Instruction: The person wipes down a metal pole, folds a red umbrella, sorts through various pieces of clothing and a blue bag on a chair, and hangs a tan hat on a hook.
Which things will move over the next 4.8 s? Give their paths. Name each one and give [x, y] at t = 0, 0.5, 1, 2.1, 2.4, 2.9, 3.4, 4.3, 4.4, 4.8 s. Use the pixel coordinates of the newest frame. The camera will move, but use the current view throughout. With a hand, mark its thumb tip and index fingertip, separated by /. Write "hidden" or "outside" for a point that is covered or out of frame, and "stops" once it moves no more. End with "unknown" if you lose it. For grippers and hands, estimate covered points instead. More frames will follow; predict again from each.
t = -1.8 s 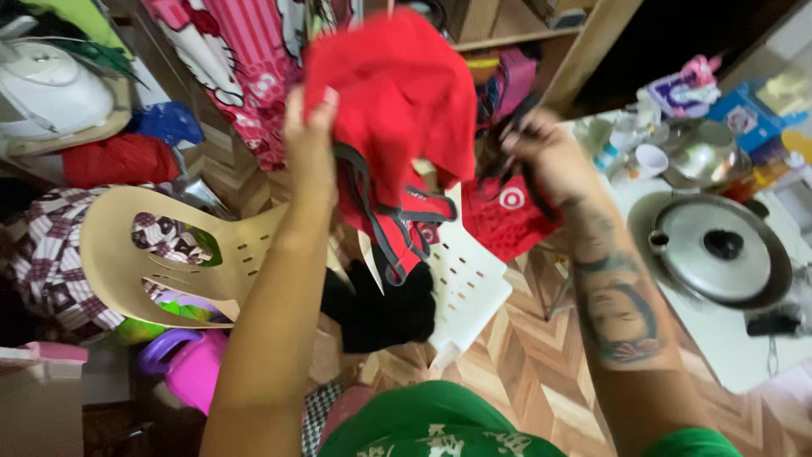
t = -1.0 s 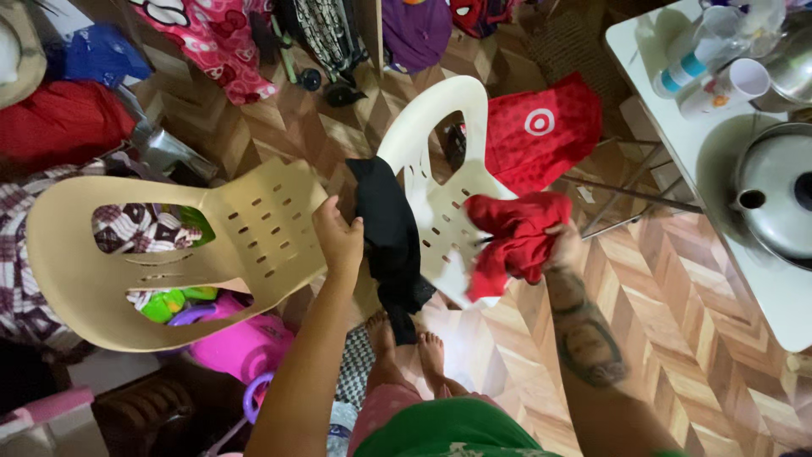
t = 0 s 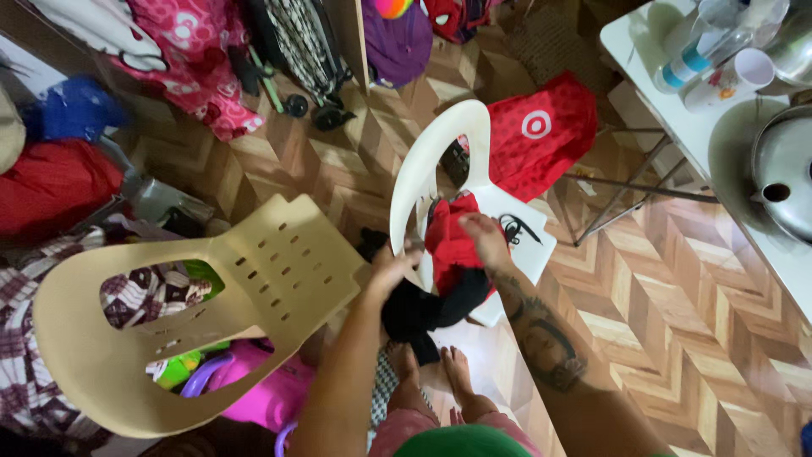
red garment with grey trim: [453, 239] outside stops
black garment: [419, 308] [362, 322] [362, 322] [362, 322] [362, 322] [362, 322] [362, 322] [362, 322] [362, 322] [443, 318]
white plastic chair: [463, 209] [458, 221] [395, 160] [26, 223] [59, 231] [107, 245] [138, 241] [324, 220] stops
left hand: [420, 249]/[402, 233] [424, 246]/[420, 240] [260, 203]/[259, 188] outside outside outside [36, 381]/outside [400, 306]/[383, 292] [403, 312]/[389, 298] [419, 322]/[408, 311]
right hand: [464, 219]/[464, 217] [499, 259]/[506, 259] [507, 217]/[496, 220] [287, 120]/[301, 128] [249, 156]/[253, 151] [276, 208]/[271, 194] [274, 221]/[269, 208] [403, 259]/[393, 246] [408, 266]/[400, 255] [422, 280]/[418, 270]

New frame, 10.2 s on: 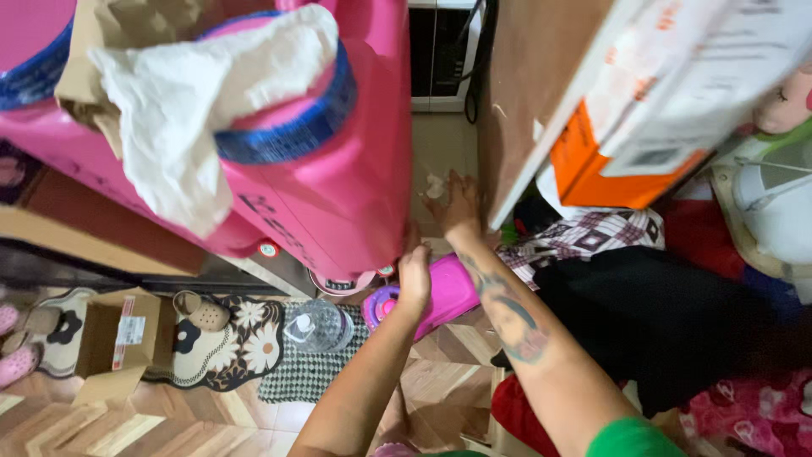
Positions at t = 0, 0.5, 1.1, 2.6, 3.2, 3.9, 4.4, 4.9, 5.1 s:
crumpled white tissue scraps: [435, 187] [443, 193] [453, 202] [413, 284] [63, 424] outside outside outside outside
left hand: [427, 246]/[416, 221] [424, 239]/[423, 218] [419, 241]/[430, 225] [403, 267]/[415, 253] [35, 437]/[39, 408] outside outside outside outside
right hand: [425, 199]/[454, 167] [438, 195]/[437, 193] [465, 197]/[459, 193] [423, 269]/[415, 260] outside/[10, 456] outside outside outside outside

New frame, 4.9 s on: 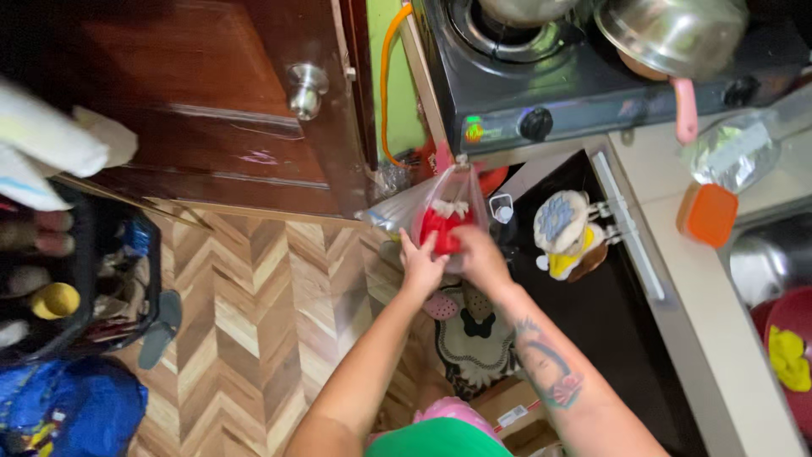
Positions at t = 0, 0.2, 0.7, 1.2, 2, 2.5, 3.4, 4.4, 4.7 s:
clear plastic trash bag with red contents: [438, 218] [439, 216] [423, 228] [500, 366] hidden hidden hidden hidden hidden
left hand: [444, 255]/[435, 230] [427, 243]/[425, 233] [377, 264]/[363, 237] outside outside outside outside outside outside
right hand: [464, 248]/[456, 228] [448, 253]/[433, 235] [444, 256]/[431, 236] outside outside outside outside outside outside

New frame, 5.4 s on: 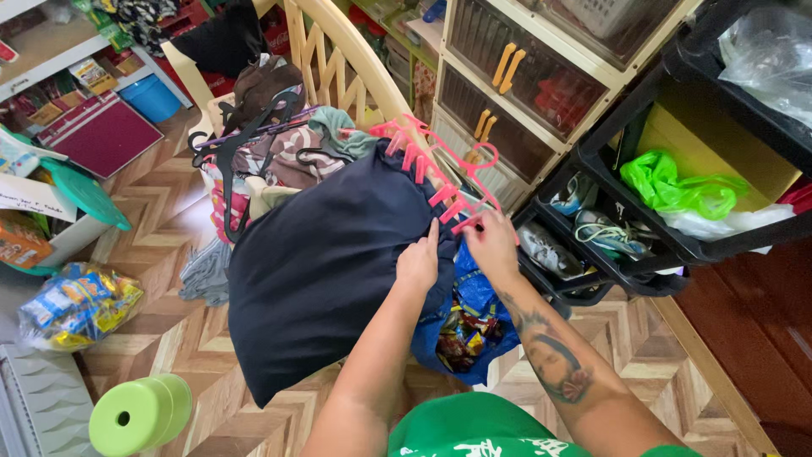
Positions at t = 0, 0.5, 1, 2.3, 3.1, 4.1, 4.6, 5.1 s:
pink clip hanger: [440, 174] [440, 185] [468, 195] [463, 212] [457, 203] [496, 218] [481, 219] [493, 209]
navy blue cloth: [330, 267] [317, 264] [328, 269] [323, 252] [333, 267] [340, 295] stops
left hand: [427, 255]/[433, 217] [422, 254]/[423, 222] [414, 256]/[425, 225] [450, 243]/[432, 206] [467, 251]/[456, 216] [416, 187]/[403, 149] [405, 199]/[405, 176] [428, 198]/[428, 159]
right hand: [472, 227]/[482, 220] [446, 234]/[451, 235] [498, 245]/[506, 250] [461, 226]/[461, 230] [483, 254]/[471, 236] [489, 250]/[487, 242] [467, 256]/[480, 229] [452, 221]/[461, 216]

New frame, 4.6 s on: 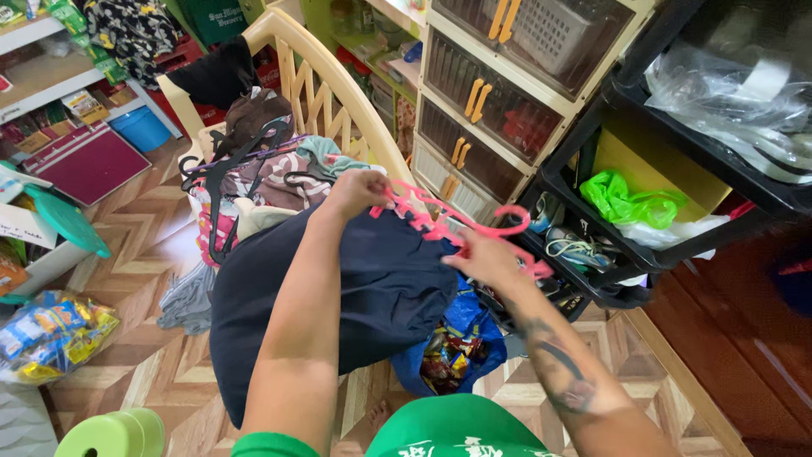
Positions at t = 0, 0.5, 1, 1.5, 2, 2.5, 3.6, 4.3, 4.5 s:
pink clip hanger: [459, 226] [470, 215] [462, 210] [510, 194] [636, 197] [680, 210] [617, 287] hidden hidden
navy blue cloth: [336, 292] [336, 292] [336, 292] [318, 262] [311, 213] [311, 213] [260, 321] outside outside
left hand: [389, 210]/[389, 188] [410, 207]/[409, 172] [410, 194]/[397, 157] [453, 152]/[448, 141] [521, 119]/[523, 120] [605, 214]/[605, 166] [266, 353]/[239, 356] outside outside
right hand: [449, 263]/[461, 238] [434, 230]/[442, 224] [409, 222]/[408, 202] [459, 183]/[462, 200] [626, 215]/[627, 204] [634, 221]/[642, 210] [298, 346]/[291, 316] outside outside

